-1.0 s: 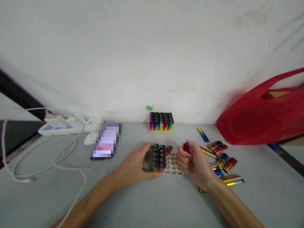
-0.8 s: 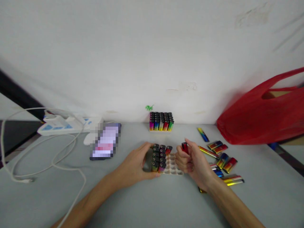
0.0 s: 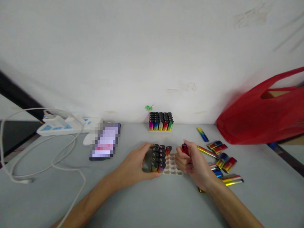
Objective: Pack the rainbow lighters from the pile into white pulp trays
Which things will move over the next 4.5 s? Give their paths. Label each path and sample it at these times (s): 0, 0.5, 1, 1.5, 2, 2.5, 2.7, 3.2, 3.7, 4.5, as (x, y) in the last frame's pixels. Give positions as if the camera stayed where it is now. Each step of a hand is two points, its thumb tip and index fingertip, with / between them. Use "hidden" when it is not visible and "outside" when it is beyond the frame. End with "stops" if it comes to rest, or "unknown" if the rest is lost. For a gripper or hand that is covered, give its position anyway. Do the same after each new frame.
red rainbow lighter with black top: (185, 149) (187, 149) (182, 150) (174, 152) (170, 154) stops
red and gold rainbow lighter: hidden hidden hidden (191, 169) (191, 169) (191, 169) (191, 169) (187, 149) (189, 138) (188, 149)
right hand: (181, 140)/(188, 158) (182, 143)/(189, 157) (180, 138)/(181, 154) (171, 150)/(173, 152) (170, 155)/(168, 152) (183, 143)/(185, 150) (186, 150)/(194, 159) (187, 138)/(190, 146) (188, 137)/(186, 137) (182, 140)/(190, 158)

